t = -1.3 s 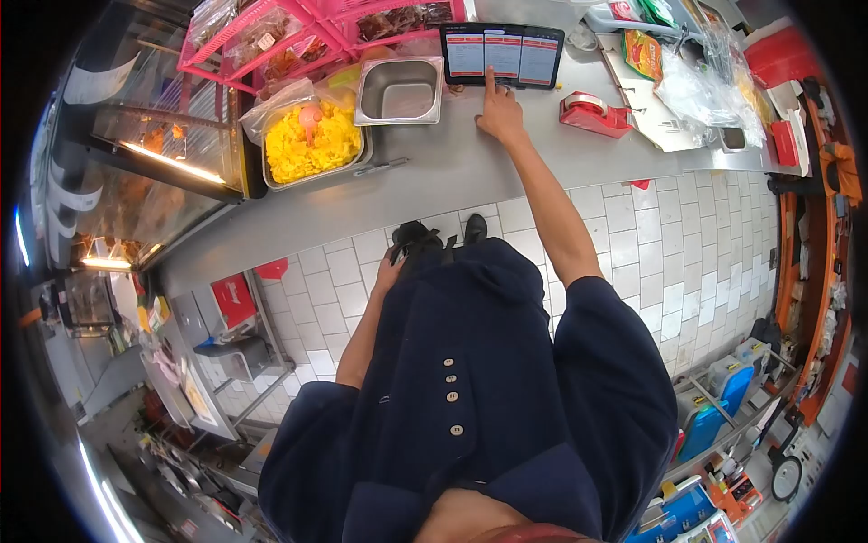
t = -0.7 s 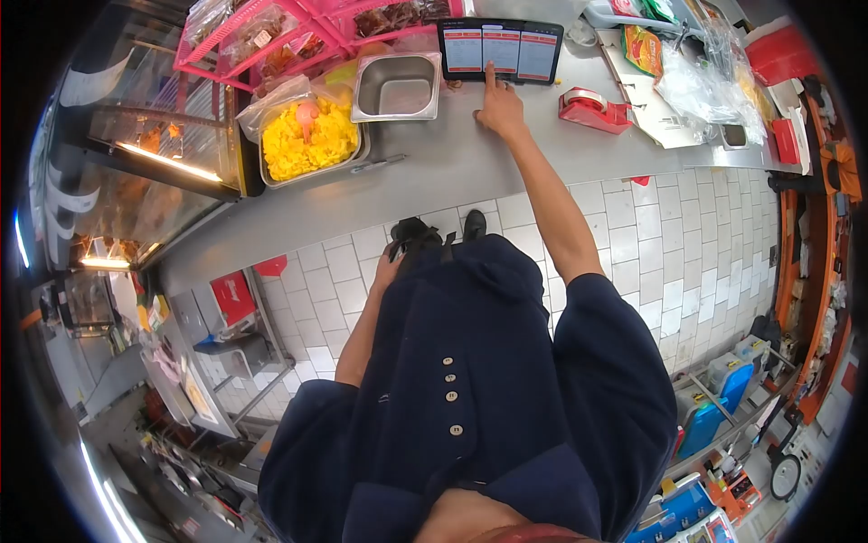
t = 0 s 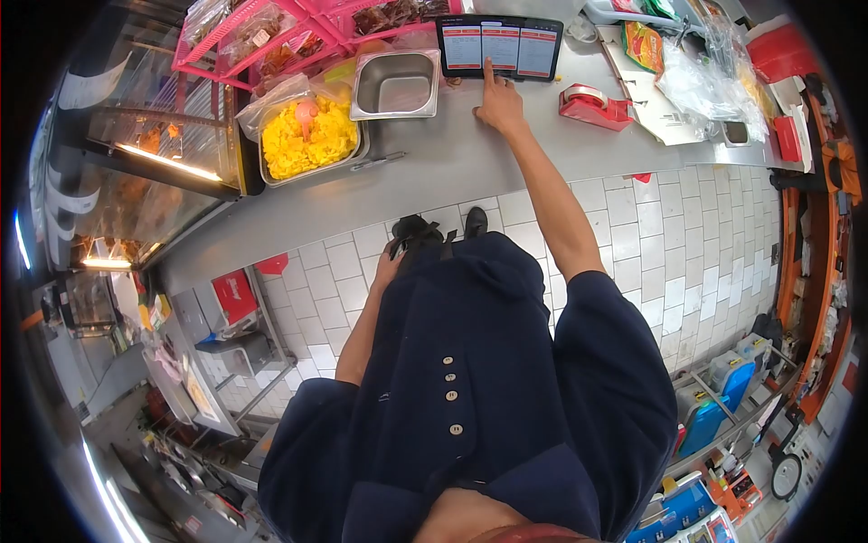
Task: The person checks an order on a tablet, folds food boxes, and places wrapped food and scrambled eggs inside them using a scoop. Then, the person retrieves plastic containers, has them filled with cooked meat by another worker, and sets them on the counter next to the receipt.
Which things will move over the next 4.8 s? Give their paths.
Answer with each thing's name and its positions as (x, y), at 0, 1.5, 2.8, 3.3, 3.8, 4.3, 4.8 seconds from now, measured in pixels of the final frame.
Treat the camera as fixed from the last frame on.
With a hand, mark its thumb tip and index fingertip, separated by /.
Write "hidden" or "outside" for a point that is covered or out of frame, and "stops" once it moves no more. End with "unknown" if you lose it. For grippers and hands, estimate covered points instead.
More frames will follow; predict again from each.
left hand: (409, 249)/(400, 237) (406, 250)/(398, 237) (411, 248)/(403, 236) (408, 248)/(400, 236) (406, 264)/(403, 261) (413, 321)/(419, 316) (412, 392)/(418, 392)

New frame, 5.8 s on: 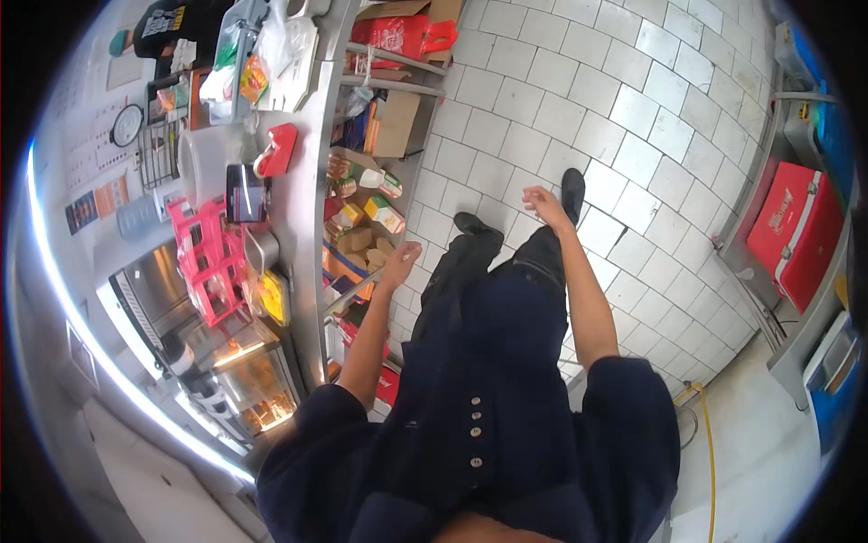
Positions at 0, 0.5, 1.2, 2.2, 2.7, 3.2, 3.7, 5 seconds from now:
blue printed cardboard food box: hidden hidden hidden hidden (413, 149) (473, 169) (475, 182) (401, 187)
blue printed cardboard food box: hidden hidden hidden hidden hidden hidden (339, 142) (394, 248)
left hand: (417, 248)/(417, 245) (359, 158)/(355, 155) (352, 130)/(348, 127) (357, 130)/(352, 123) (409, 170)/(411, 159) (346, 144)/(338, 145) (341, 148)/(342, 147) (370, 298)/(369, 286)
right hand: (527, 193)/(523, 192) (546, 189)/(547, 191) (523, 194)/(524, 201) (529, 196)/(529, 202) (415, 152)/(425, 148) (474, 171)/(477, 174) (479, 182)/(478, 188) (422, 220)/(414, 198)

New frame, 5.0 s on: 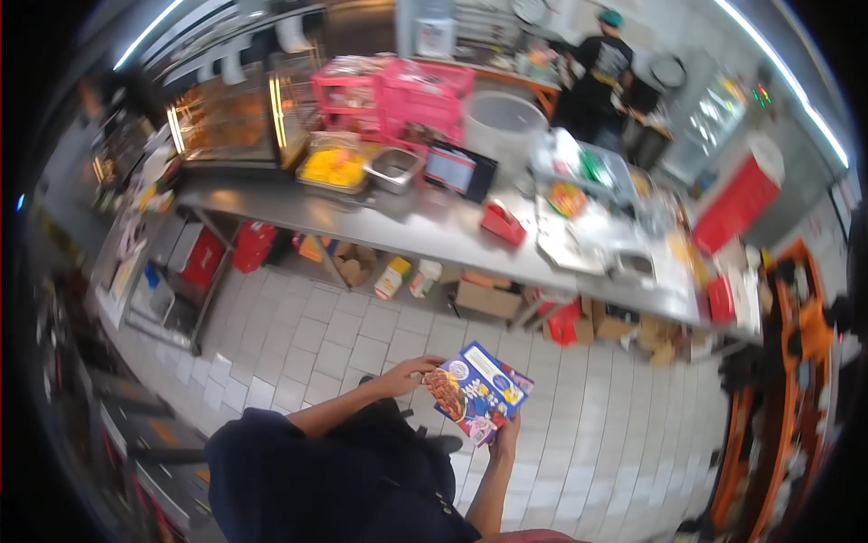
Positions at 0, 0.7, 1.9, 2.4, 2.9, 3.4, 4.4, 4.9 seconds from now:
blue printed cardboard food box: (513, 387) (291, 326) (234, 211) (225, 203) hidden hidden (303, 195) (312, 202)
blue printed cardboard food box: (472, 391) (304, 300) (225, 266) (223, 233) (232, 217) (232, 214) (306, 206) (315, 205)
left hand: (431, 379)/(439, 375) (239, 293)/(237, 283) (205, 266)/(199, 255) (185, 210)/(190, 193) (186, 199)/(194, 186) (191, 204)/(201, 190) (265, 176)/(273, 161) (284, 188)/(288, 172)
right hand: (492, 407)/(501, 393) (312, 300)/(310, 296) (217, 223)/(241, 218) (219, 212)/(230, 206) (220, 209)/(229, 205) (223, 199)/(230, 193) (289, 200)/(300, 203) (310, 198)/(323, 205)

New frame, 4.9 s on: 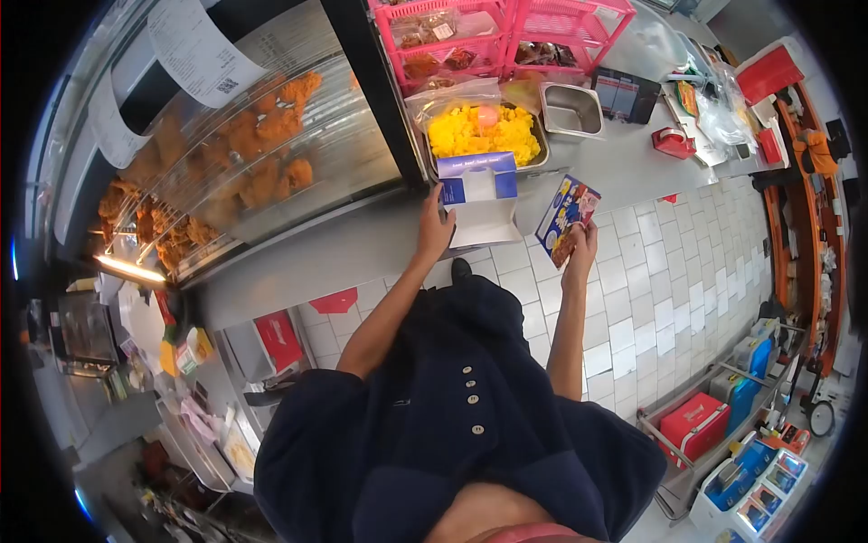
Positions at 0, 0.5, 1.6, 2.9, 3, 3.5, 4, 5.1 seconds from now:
blue printed cardboard food box: (567, 220) (428, 207) (357, 280) (349, 305) (348, 299) (357, 320) (356, 286) (390, 314)
left hand: (452, 210)/(441, 185) (425, 221)/(380, 195) (341, 405)/(336, 404) (297, 356)/(281, 338) (305, 354)/(290, 335) (318, 344)/(307, 329) (327, 303)/(325, 290) (362, 355)/(345, 336)
right hand: (577, 220)/(580, 216) (437, 265)/(427, 234) (330, 305)/(327, 274) (360, 307)/(353, 286) (364, 307)/(359, 289) (368, 310)/(362, 286) (376, 279)/(384, 259) (403, 308)/(389, 285)

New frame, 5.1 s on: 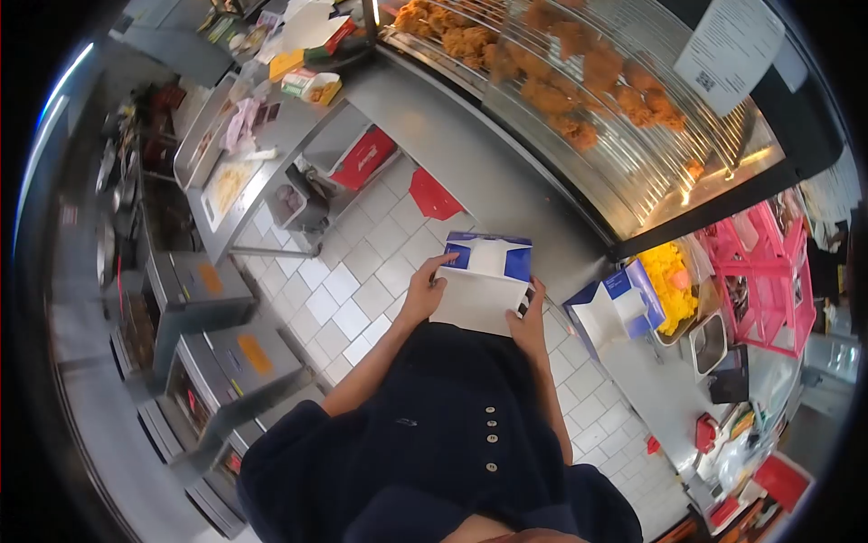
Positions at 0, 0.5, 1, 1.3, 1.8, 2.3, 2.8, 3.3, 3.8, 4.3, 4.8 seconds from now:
blue printed cardboard food box: (484, 281) (514, 237) (516, 227) (517, 249) (550, 235) stops
left hand: (441, 280)/(454, 256) (478, 244)/(478, 229) (488, 247)/(484, 239) (477, 249)/(478, 244) (478, 218)/(477, 209) (308, 216)/(312, 221) (346, 142)/(342, 141) (355, 139)/(350, 139) (352, 151)/(348, 150) (349, 157)/(345, 156) (351, 160)/(348, 158)
right hand: (514, 301)/(528, 276) (547, 251)/(564, 231) (543, 268)/(566, 254) (520, 283)/(545, 282) (522, 276)/(543, 281) (441, 275)/(449, 276) (362, 212)/(361, 214) (377, 182)/(377, 184) (374, 188)/(374, 192) (369, 193)/(369, 197) (365, 207)/(364, 209)

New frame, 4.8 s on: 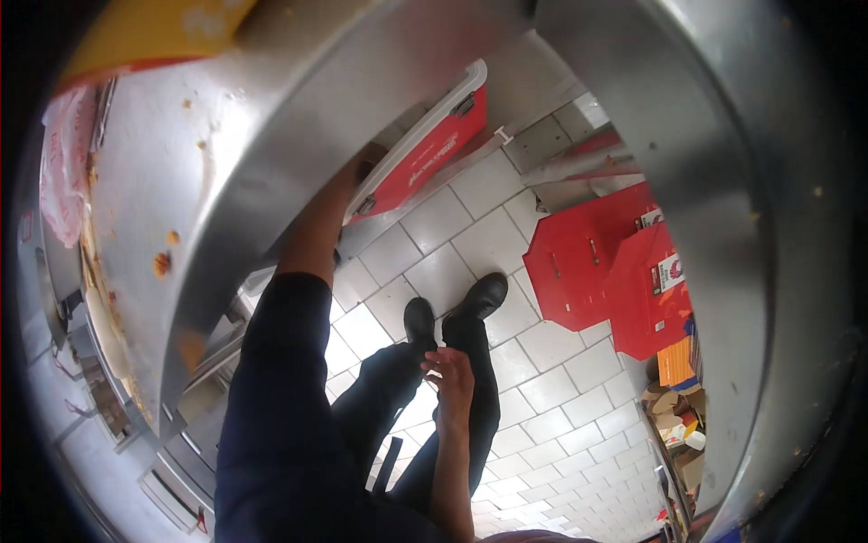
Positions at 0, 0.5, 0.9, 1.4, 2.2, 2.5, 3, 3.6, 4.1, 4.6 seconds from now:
white paper-wrapped food ball: hidden hidden hidden (353, 296) hidden hidden outside hidden hidden hidden
white paper-wrapped food ball: hidden hidden hidden (371, 267) hidden hidden outside outside outside hidden
left hand: (392, 160)/(382, 148) (400, 158)/(390, 144) (398, 151)/(388, 136) (315, 294)/(352, 272) unknown
right hand: (445, 356)/(439, 350) (443, 360)/(437, 355) (417, 374)/(415, 364) (420, 492)/(419, 473) unknown

